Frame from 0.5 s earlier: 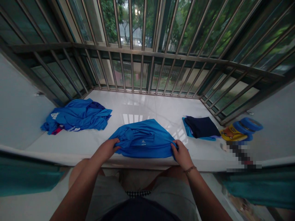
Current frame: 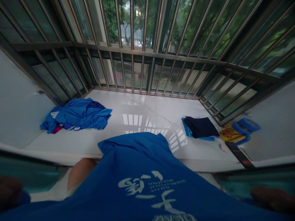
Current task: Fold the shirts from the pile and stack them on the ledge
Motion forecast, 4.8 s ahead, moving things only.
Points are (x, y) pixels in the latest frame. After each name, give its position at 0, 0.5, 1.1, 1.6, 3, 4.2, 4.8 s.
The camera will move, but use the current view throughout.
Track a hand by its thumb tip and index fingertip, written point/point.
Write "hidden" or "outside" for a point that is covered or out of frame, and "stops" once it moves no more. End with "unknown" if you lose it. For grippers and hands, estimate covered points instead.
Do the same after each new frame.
blue PEAK t-shirt: (146, 142) (149, 147) (146, 137) (145, 142) (138, 141) (143, 141) (145, 142)

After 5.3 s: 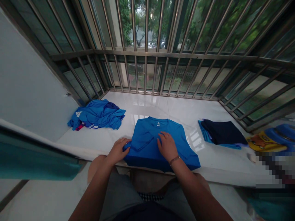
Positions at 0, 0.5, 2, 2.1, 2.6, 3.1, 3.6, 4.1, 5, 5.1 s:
left hand: (129, 147)/(132, 141) (125, 145)/(129, 144) (141, 113)/(138, 113) (142, 109)/(139, 110) (128, 141)/(128, 142) (135, 131)/(136, 127) (139, 108)/(137, 108) (127, 146)/(127, 148) (134, 138)/(134, 139) (131, 145)/(132, 147)
right hand: (158, 139)/(158, 134) (139, 128)/(139, 125) (180, 119)/(180, 119) (182, 117)/(181, 117) (192, 152)/(187, 150) (180, 136)/(178, 132) (185, 115)/(184, 113) (186, 164)/(181, 161) (190, 144)/(186, 142) (190, 157)/(185, 156)

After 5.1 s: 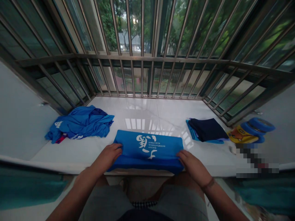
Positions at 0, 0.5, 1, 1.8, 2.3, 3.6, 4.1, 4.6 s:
blue PEAK t-shirt: (147, 151) (148, 150) (147, 151) (147, 152) (150, 136) (151, 140) stops
left hand: (121, 152)/(122, 153) (128, 150)/(131, 145) (120, 158)/(119, 162) (126, 138)/(126, 134) (130, 118)/(127, 118) (121, 145)/(121, 144) (118, 148)/(119, 149) (125, 142)/(127, 141)
right hand: (179, 157)/(175, 156) (167, 156)/(165, 146) (166, 154)/(165, 144) (174, 138)/(174, 133) (177, 120)/(177, 119) (184, 147)/(183, 146) (187, 149)/(186, 150) (180, 142)/(178, 136)

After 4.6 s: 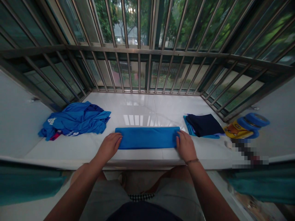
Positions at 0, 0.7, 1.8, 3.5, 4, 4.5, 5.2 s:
blue PEAK t-shirt: (147, 138) (148, 138) (140, 139) (206, 123) (199, 123) (202, 126) (202, 126)
blue PEAK t-shirt: (83, 119) (83, 119) (83, 119) (83, 119) (83, 119) (81, 119) (136, 156)
left hand: (121, 139)/(123, 137) (122, 136)/(120, 129) (122, 138)/(126, 137) (127, 139)/(127, 142) (126, 138)/(126, 141) (104, 129)/(103, 132) (122, 163)/(123, 144)
right hand: (176, 137)/(175, 132) (175, 136)/(182, 139) (122, 153)/(121, 150) (223, 112)/(222, 116) (207, 123)/(218, 121) (169, 162)/(171, 152) (167, 155)/(165, 155)

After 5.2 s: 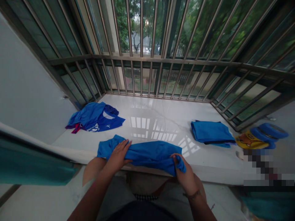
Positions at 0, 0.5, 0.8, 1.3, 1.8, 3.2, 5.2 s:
blue PEAK t-shirt: (145, 153) (164, 151) (156, 147) (160, 149) (157, 150) (142, 186) (155, 147)
left hand: (130, 160)/(132, 142) (120, 153)/(124, 151) (134, 143)/(131, 143) (126, 143)/(125, 134) (110, 138)/(110, 132) (118, 199)/(131, 189) (125, 107)/(120, 112)
right hand: (175, 156)/(172, 156) (211, 139)/(207, 140) (178, 140)/(185, 131) (177, 153)/(175, 150) (197, 156)/(194, 154) (155, 181)/(145, 175) (193, 114)/(196, 121)

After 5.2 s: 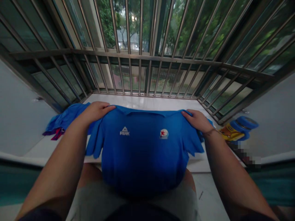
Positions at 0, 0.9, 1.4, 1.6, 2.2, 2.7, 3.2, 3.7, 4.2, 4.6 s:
blue PEAK t-shirt: (145, 147) (142, 143) (141, 145) (140, 145) (136, 144) stops
left hand: (113, 108)/(108, 113) (131, 139)/(129, 132) (155, 129)/(155, 123) (158, 129)/(157, 122) (155, 127)/(157, 122) (156, 127)/(157, 124) (158, 128)/(157, 125) (165, 126)/(163, 128) (166, 126)/(166, 122) (164, 126)/(166, 122)
right hand: (182, 111)/(184, 118) (155, 146)/(157, 137) (177, 137)/(185, 137) (179, 136)/(180, 138) (163, 141)/(161, 135) (172, 153)/(169, 145) (180, 148)/(177, 144) (177, 147)/(175, 145) (181, 154)/(175, 150) (183, 157)/(178, 151)

